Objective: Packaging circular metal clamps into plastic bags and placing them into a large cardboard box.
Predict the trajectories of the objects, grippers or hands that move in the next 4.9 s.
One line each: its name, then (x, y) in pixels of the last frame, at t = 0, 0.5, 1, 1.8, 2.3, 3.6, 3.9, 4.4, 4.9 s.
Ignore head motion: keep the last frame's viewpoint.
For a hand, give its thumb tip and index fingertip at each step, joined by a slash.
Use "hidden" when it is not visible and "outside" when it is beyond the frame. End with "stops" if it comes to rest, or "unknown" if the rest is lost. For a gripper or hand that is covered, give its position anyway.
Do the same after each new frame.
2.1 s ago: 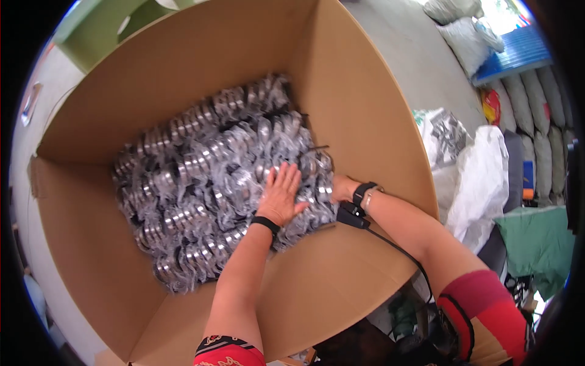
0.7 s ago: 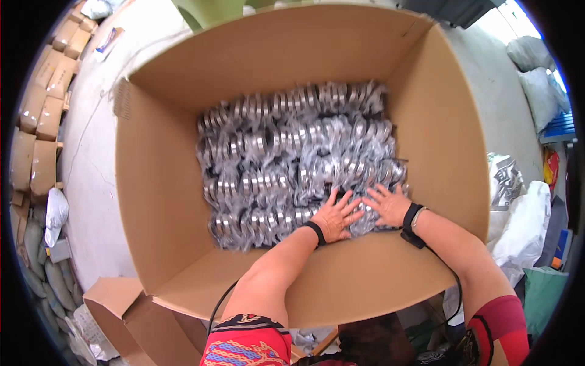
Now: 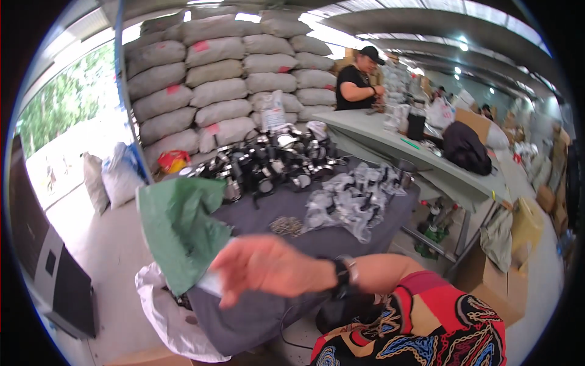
large open cardboard box: (151, 359) (151, 359) (151, 359) outside outside outside stops
left hand: outside (274, 321)/(229, 287) (161, 284)/(175, 278) outside outside outside outside (218, 365)/outside (216, 362)/(215, 365)
right hand: (254, 264)/(212, 272) (421, 134)/(387, 124) (353, 301)/(366, 305) (326, 318)/(323, 319) (329, 321)/(323, 324) (284, 323)/(277, 314) (288, 325)/(282, 315) (288, 319)/(284, 310) (290, 323)/(284, 316)

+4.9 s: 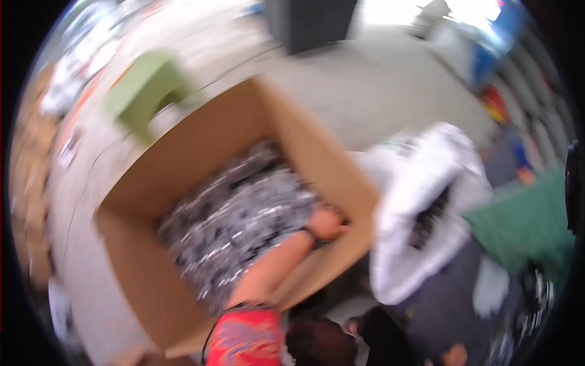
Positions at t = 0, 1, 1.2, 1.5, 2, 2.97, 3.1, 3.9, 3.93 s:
bunch of bagged metal clamps: hidden (491, 329) (492, 328) (501, 335) outside (463, 354) stops
left hand: (343, 230)/(335, 224) (462, 346)/(462, 346) (459, 344)/(461, 343) (461, 349)/(466, 345) outside/(469, 362) (463, 350)/(481, 340) (463, 353)/(486, 340) (468, 351)/(483, 342) (468, 351)/(484, 342)
right hand: (427, 360)/(438, 358) (487, 338)/(488, 337) (492, 335)/(492, 334) (501, 344)/(502, 342) (461, 358)/(461, 355) (484, 362)/(484, 361) (478, 354)/(479, 352) outside outside

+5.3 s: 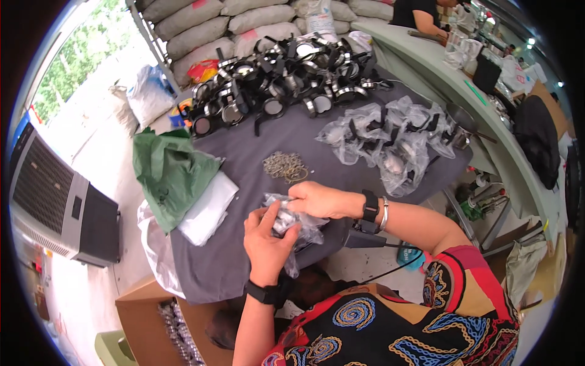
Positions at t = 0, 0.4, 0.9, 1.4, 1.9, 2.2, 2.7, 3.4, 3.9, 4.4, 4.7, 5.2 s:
bunch of bagged metal clamps: (291, 224) (294, 223) (294, 217) (293, 219) (291, 216) (288, 222) (300, 207) (160, 325) outside outside outside outside
left hand: (294, 228)/(277, 204) (297, 229)/(280, 205) (297, 230)/(279, 204) (298, 237)/(279, 206) (292, 236)/(275, 204) (290, 240)/(274, 205) (301, 228)/(281, 199) (171, 337)/(143, 320) outside outside outside outside
right hand: (288, 208)/(292, 209) (324, 147)/(327, 143) (306, 206)/(316, 197) (300, 211)/(303, 208) (305, 223)/(310, 208) (307, 232)/(308, 215) (318, 217)/(304, 212) (173, 326)/(162, 321) outside outside outside outside

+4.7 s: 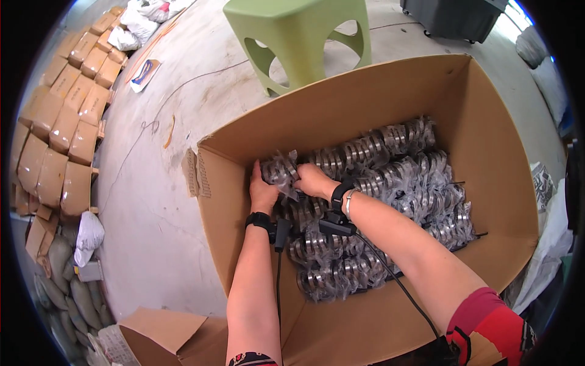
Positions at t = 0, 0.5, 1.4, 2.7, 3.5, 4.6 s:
left hand: (285, 181)/(258, 159) (278, 184)/(259, 162) (281, 189)/(280, 160) (290, 170)/(276, 149) outside/(458, 357) unknown
right hand: (294, 186)/(298, 180) (301, 185)/(293, 173) (312, 188)/(303, 167) (373, 224)/(357, 207) (427, 325)/(414, 325) unknown

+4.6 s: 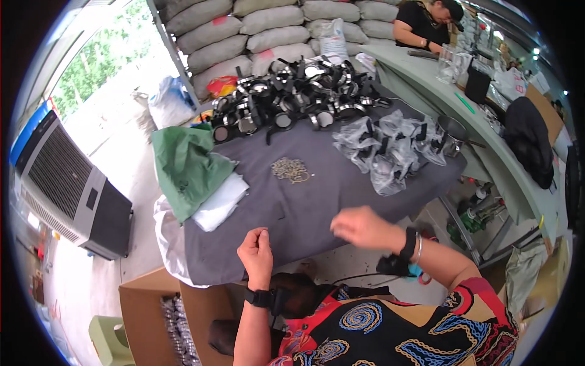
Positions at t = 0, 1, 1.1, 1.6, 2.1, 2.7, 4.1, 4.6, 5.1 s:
bunch of bagged metal clamps: hidden (333, 164) (322, 192) (320, 225) (320, 224) (318, 209) (325, 212) stops
left hand: (264, 232)/(267, 232) (289, 225)/(279, 213) (284, 218)/(272, 208) (319, 217)/(311, 200) (320, 216)/(318, 208) (318, 210)/(300, 186) (324, 213)/(317, 191) (323, 211)/(313, 188) (321, 213)/(319, 188)
right hand: (338, 236)/(337, 230) (333, 163)/(325, 161) (325, 187)/(317, 189) (319, 221)/(320, 218) (341, 148)/(342, 149) (320, 181)/(323, 184) (347, 136)/(349, 138) (331, 193)/(336, 192) (328, 193)/(331, 194)

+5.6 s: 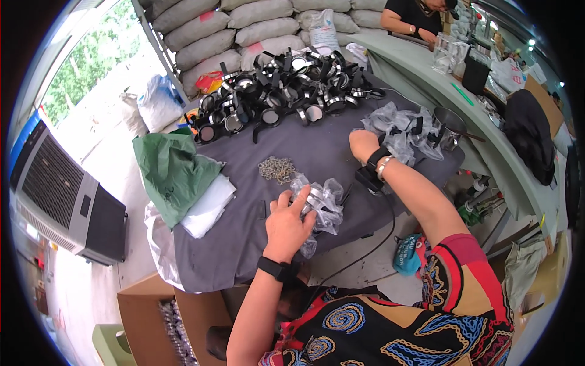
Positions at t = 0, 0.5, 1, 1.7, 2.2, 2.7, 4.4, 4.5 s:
bunch of bagged metal clamps: (317, 206) (316, 205) (314, 207) (309, 212) (150, 303) (149, 365) outside outside
left hand: (311, 215)/(307, 189) (310, 219)/(299, 190) (311, 224)/(293, 191) (305, 227)/(287, 198) (156, 319)/(130, 299) outside outside outside
right hand: (352, 143)/(352, 144) (329, 202)/(329, 197) (326, 213)/(318, 200) (322, 215)/(303, 203) (156, 295)/(148, 284) (154, 363)/(151, 359) (185, 362)/(183, 363) (185, 363)/(182, 363)

